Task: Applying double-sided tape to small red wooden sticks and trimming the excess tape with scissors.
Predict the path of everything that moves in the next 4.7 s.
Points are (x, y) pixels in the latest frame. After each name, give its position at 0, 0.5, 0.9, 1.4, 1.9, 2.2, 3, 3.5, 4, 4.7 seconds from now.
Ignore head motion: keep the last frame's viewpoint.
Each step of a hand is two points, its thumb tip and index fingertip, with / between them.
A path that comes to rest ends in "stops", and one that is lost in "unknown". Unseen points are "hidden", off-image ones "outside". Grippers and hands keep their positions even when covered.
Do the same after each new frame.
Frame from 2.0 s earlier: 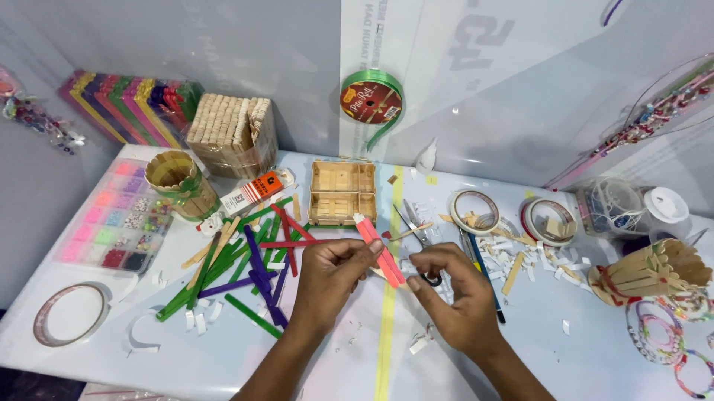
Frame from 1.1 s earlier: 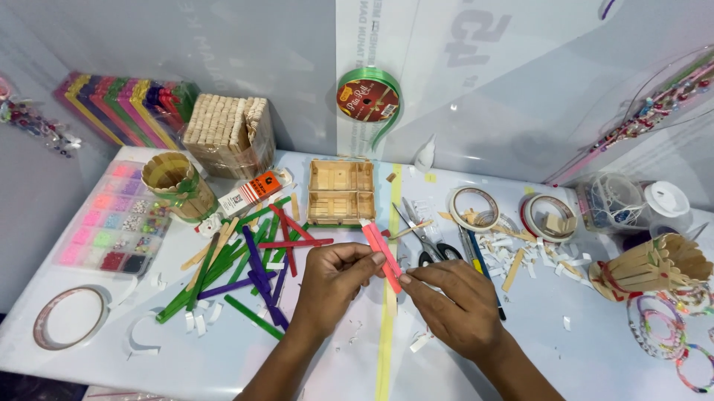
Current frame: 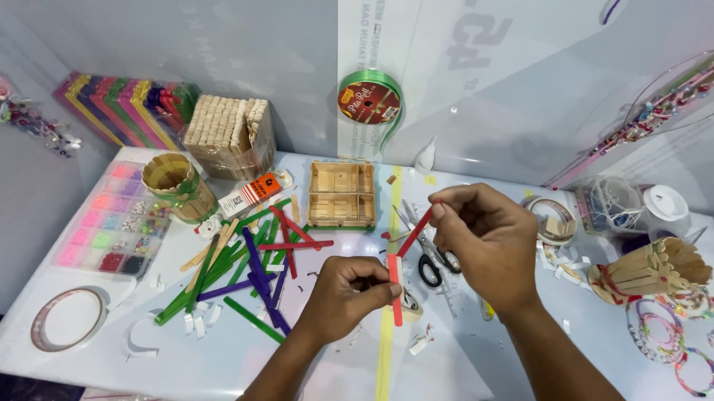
small red wooden stick: (395, 290) (398, 297) (389, 284) (383, 275) (396, 278) stops
small red wooden stick: (416, 232) (414, 204) (414, 197) (419, 250) (405, 269) (404, 270) (400, 273) stops
cream double-sided tape roll: (408, 303) (408, 308) (406, 300) (393, 302) (404, 307) (405, 306) (395, 300) (395, 299) (394, 299) hidden
left hand: (402, 288)/(398, 296) (405, 296)/(399, 306) (395, 280)/(392, 279) (385, 263)/(390, 252) (394, 270)/(392, 262) (394, 269)/(394, 262) (394, 268)/(392, 265) (394, 269)/(392, 264) (394, 268)/(392, 263) (392, 268)/(395, 257)
right hand: (437, 206)/(433, 206) (434, 176)/(428, 178) (432, 214)/(430, 209) (426, 279)/(420, 271) (413, 299)/(409, 300) (413, 302)/(410, 295) (410, 300)/(406, 296) (410, 300)/(406, 298) (408, 299)/(408, 300) (404, 299)/(404, 301)

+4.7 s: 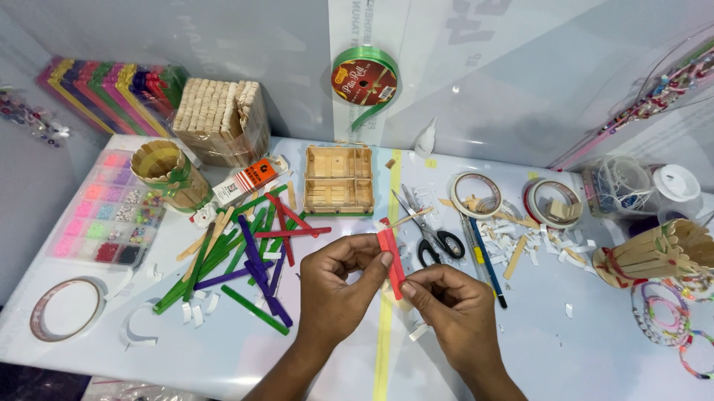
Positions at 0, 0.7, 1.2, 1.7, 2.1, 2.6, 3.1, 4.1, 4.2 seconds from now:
small red wooden stick: (389, 265) (389, 267) (385, 269) (389, 272) (383, 270) (378, 274) (379, 275) (386, 271) (385, 272)
small red wooden stick: (396, 261) (395, 262) (393, 264) (397, 268) (390, 266) (385, 271) (385, 272) (391, 267) (390, 269)
cream double-sided tape roll: hidden hidden hidden hidden (404, 300) (395, 296) (390, 288) (395, 291) (395, 291)
left hand: (389, 255)/(392, 243) (395, 260)/(380, 232) (394, 261)/(374, 220) (400, 264)/(380, 220) (391, 263)/(369, 218) (383, 251)/(355, 204) (378, 248)/(354, 209) (386, 250)/(367, 218) (384, 252)/(366, 217)
right hand: (402, 286)/(402, 289) (401, 288)/(402, 290) (400, 290)/(407, 295) (395, 286)/(390, 275) (383, 285)/(390, 285) (379, 287)/(383, 290) (381, 290)/(385, 292) (387, 283)/(390, 287) (385, 284)/(389, 288)

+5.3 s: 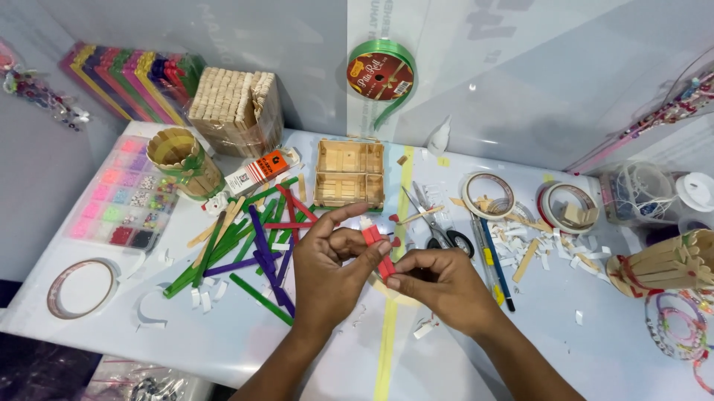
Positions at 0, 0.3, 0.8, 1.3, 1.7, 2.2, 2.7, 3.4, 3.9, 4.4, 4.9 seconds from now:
small red wooden stick: (376, 254) (367, 249) (358, 270) (355, 296) (362, 285) (367, 277) (367, 282) (363, 283) (364, 282) (367, 284) (372, 288)
small red wooden stick: (383, 252) (374, 246) (358, 263) (352, 293) (357, 285) (364, 276) (364, 281) hidden hidden hidden hidden
cream double-sided tape roll: (397, 287) (400, 285) (418, 262) (411, 259) (410, 248) (417, 237) (414, 238) stops
black-handled scissors: (437, 229) (437, 229) (437, 229) (437, 229) (437, 229) (437, 229) (446, 227) (483, 250) (498, 275) (445, 313) (428, 299)
left hand: (389, 242)/(368, 207) (375, 234)/(352, 205) (347, 269)/(343, 232) (384, 273)/(391, 282) (383, 265)/(388, 271) (392, 257)/(395, 261) (391, 261)/(395, 262) (389, 262)/(390, 265) (390, 263)/(391, 266) (394, 264)/(395, 268) (396, 270)/(395, 274)
right hand: (386, 282)/(387, 283) (380, 311)/(390, 274) (399, 273)/(389, 255) (400, 265)/(384, 253) (404, 257)/(394, 244) (457, 242)/(451, 217) (451, 264)/(453, 238) (499, 270)/(487, 264) (518, 306)/(490, 297) (455, 343)/(437, 330) (431, 332)/(419, 307)

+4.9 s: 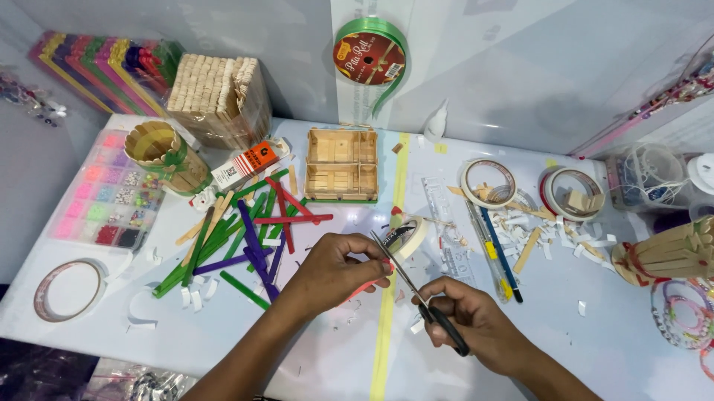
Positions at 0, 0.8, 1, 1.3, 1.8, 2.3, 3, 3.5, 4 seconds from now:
small red wooden stick: (366, 285) (367, 283) (366, 284) (366, 284) (365, 283) (363, 282) (357, 263) (358, 269) (352, 257)
cream double-sided tape roll: (406, 236) (406, 237) (405, 237) (405, 237) (404, 237) (399, 236) (375, 229) (384, 249) (382, 257)
black-handled scissors: (422, 301) (418, 298) (417, 298) (417, 299) (416, 297) (431, 291) (431, 284) (411, 303) (411, 303)
left hand: (390, 267)/(390, 270) (390, 265)/(391, 270) (390, 266)/(391, 269) (392, 265)/(390, 269) (393, 264)/(391, 269) (387, 263)/(386, 266) (359, 267)/(359, 267) (362, 273)/(363, 280) (373, 257)/(375, 246)
right hand: (429, 329)/(417, 303) (422, 328)/(412, 302) (422, 328)/(411, 302) (420, 329)/(409, 302) (420, 325)/(410, 301) (434, 317)/(421, 293) (444, 316)/(443, 286) (408, 255)/(390, 249) (389, 258)/(386, 241)

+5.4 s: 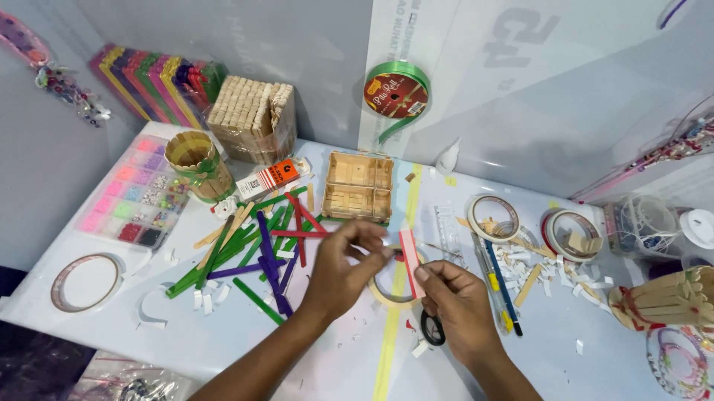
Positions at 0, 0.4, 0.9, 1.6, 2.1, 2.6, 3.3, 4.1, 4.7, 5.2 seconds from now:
small red wooden stick: (409, 265) (393, 265) (389, 268) (364, 255) (364, 260) (367, 259) (414, 249) (412, 258) (412, 257) (389, 257)
small red wooden stick: (415, 264) (398, 263) (394, 266) (369, 256) (369, 262) (372, 260) hidden hidden hidden hidden
black-handled scissors: (432, 323) (432, 323) (432, 323) (432, 323) (437, 297) (451, 279) (460, 285) (448, 285) (446, 282) (468, 264)
left hand: (391, 251)/(387, 237) (399, 249)/(395, 268) (390, 245)/(385, 266) (373, 229)/(380, 236) (376, 240)/(380, 236) (375, 238)/(380, 237) (414, 251)/(416, 252) (412, 258)/(413, 262) (413, 258)/(415, 260) (404, 257)/(411, 236)
right hand: (418, 271)/(417, 278) (402, 273)/(398, 282) (395, 281)/(391, 285) (468, 280)/(460, 270) (436, 321)/(443, 298) (463, 306)/(466, 273) (431, 313)/(416, 290) (426, 314)/(409, 287) (422, 316)/(413, 283) (446, 300)/(442, 270)

